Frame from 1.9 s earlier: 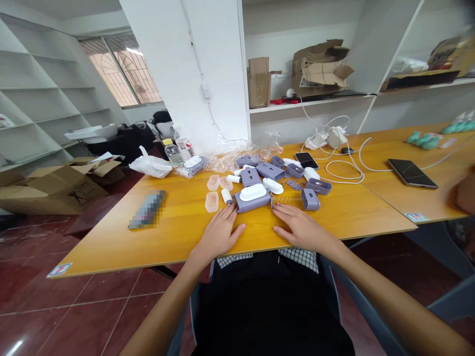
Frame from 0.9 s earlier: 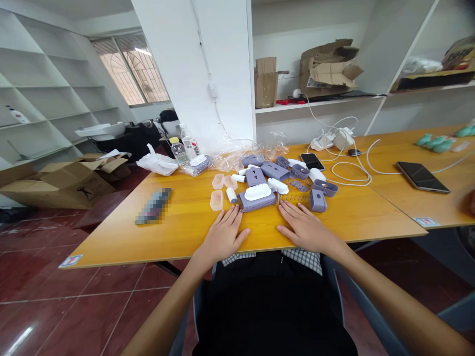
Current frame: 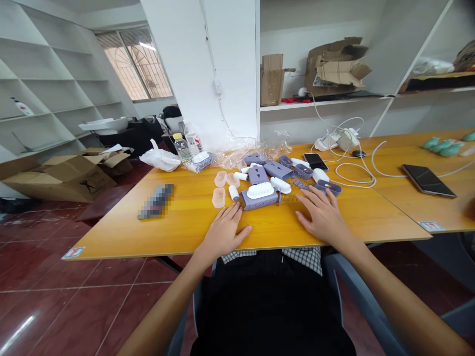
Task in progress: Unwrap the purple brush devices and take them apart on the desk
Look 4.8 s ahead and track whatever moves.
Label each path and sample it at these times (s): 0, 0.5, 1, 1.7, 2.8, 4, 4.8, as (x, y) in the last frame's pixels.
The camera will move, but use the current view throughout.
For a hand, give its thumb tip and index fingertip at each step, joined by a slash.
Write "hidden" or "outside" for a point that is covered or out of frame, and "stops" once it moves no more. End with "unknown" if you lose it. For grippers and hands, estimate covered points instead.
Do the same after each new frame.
purple oval hollow cap: (321, 192) (302, 205) (297, 207) (300, 219) (310, 195) (312, 188) (312, 188)
small flat purple plate: (280, 199) (278, 233) (263, 227) (256, 234) (253, 229) stops
metal wire spring: (294, 199) (289, 226) (274, 224) (274, 224) (275, 223) (266, 227) (266, 225)
left hand: (251, 228)/(245, 210) (255, 231)/(254, 214) (266, 236)/(262, 217) (259, 238)/(259, 231) (260, 236)/(257, 220) (264, 240)/(261, 217) (262, 234)/(259, 218)
right hand: (298, 212)/(292, 200) (290, 223)/(285, 222) (275, 231)/(268, 218) (289, 221)/(284, 212) (309, 199)/(313, 198) (266, 229)/(266, 227) (272, 225)/(271, 231)

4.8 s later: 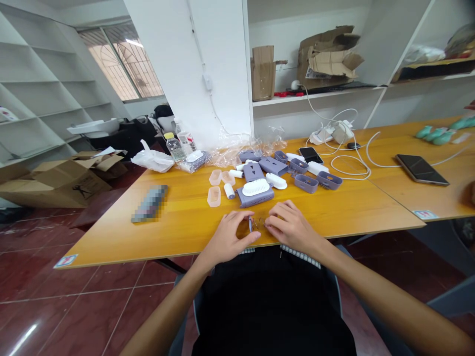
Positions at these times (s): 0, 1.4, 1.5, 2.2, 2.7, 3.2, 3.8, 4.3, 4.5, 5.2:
small flat purple plate: (251, 224) (254, 233) (253, 233) (252, 230) (251, 229) (254, 234) (291, 214) (298, 191) stops
metal wire spring: (261, 222) (261, 231) (261, 231) (271, 221) (298, 196) (287, 203) (307, 191) hidden hidden hidden
left hand: (258, 232)/(255, 215) (264, 250)/(260, 221) (264, 250)/(260, 221) (261, 243)/(257, 219) (260, 243)/(256, 221) (265, 249)/(255, 237) (299, 247)/(295, 223) (313, 217)/(302, 202) (312, 216)/(303, 198) (304, 228)/(298, 207)
right hand: (268, 222)/(267, 228) (259, 237)/(261, 232) (260, 236)/(261, 232) (271, 220)/(272, 225) (293, 199)/(302, 202) (292, 205)/(293, 197) (303, 201)/(302, 201) (303, 195)/(298, 192) (304, 195)/(298, 190) (303, 195)/(298, 188)

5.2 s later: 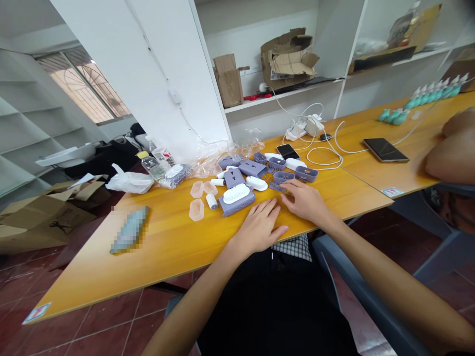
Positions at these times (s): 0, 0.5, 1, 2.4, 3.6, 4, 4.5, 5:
purple brush device with white brush head: (237, 199) (237, 199) (237, 199) (237, 199) (237, 199) (236, 203) (234, 204) (243, 214)
left hand: (287, 227)/(280, 207) (212, 234)/(213, 225) (220, 230)/(214, 216) (220, 228)/(219, 216) (224, 234)/(232, 224) (227, 238)/(232, 226) (229, 241)/(233, 227) (224, 230)/(224, 224)
right hand: (283, 194)/(278, 188) (262, 217)/(260, 201) (261, 220)/(261, 200) (260, 221)/(260, 201) (260, 221)/(259, 201) (260, 220)/(259, 202) (262, 221)/(251, 207) (257, 224)/(250, 200)

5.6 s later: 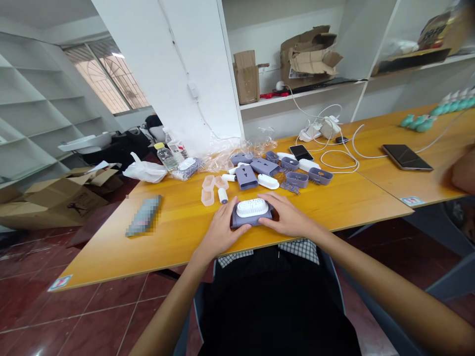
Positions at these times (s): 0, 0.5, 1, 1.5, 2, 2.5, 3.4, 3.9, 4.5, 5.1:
purple brush device with white brush head: (252, 212) (252, 211) (254, 205) (258, 203) (258, 204) (259, 205) (259, 209) stops
left hand: (249, 224)/(240, 198) (248, 224)/(242, 202) (253, 217)/(247, 197) (256, 215)/(250, 196) (256, 217)/(249, 197) (257, 220)/(250, 198) (251, 215)/(253, 203) (254, 215)/(253, 206) (259, 219)/(257, 204) (257, 218)/(254, 207)
right hand: (260, 219)/(255, 198) (262, 212)/(261, 205) (264, 204)/(261, 196) (266, 204)/(263, 196) (267, 204)/(263, 195) (267, 204)/(266, 198) (265, 219)/(259, 200) (264, 222)/(259, 201) (263, 225)/(261, 203) (264, 228)/(260, 199)

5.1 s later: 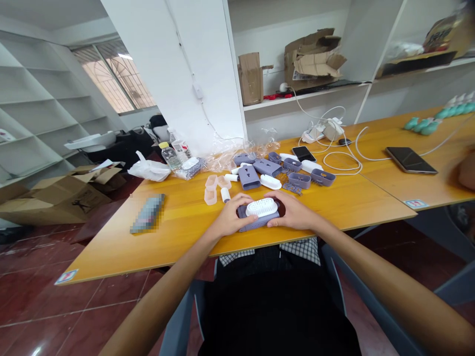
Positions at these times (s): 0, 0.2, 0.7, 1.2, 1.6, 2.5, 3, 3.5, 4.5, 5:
left hand: (260, 218)/(257, 207) (259, 217)/(257, 206) (258, 212)/(255, 204) (256, 216)/(254, 208) (261, 218)/(256, 204) (258, 212)/(255, 203) (258, 214)/(256, 201) (254, 209)/(252, 203) (257, 214)/(253, 204) (257, 214)/(253, 204)

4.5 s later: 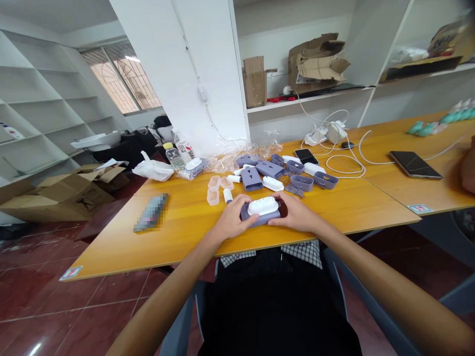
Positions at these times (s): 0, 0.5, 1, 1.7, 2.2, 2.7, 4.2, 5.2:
left hand: (259, 215)/(255, 205) (259, 215)/(255, 205) (258, 215)/(257, 204) (260, 217)/(260, 206) (260, 214)/(260, 205) (259, 211)/(254, 203) (263, 212)/(259, 203) (259, 203)/(256, 206)

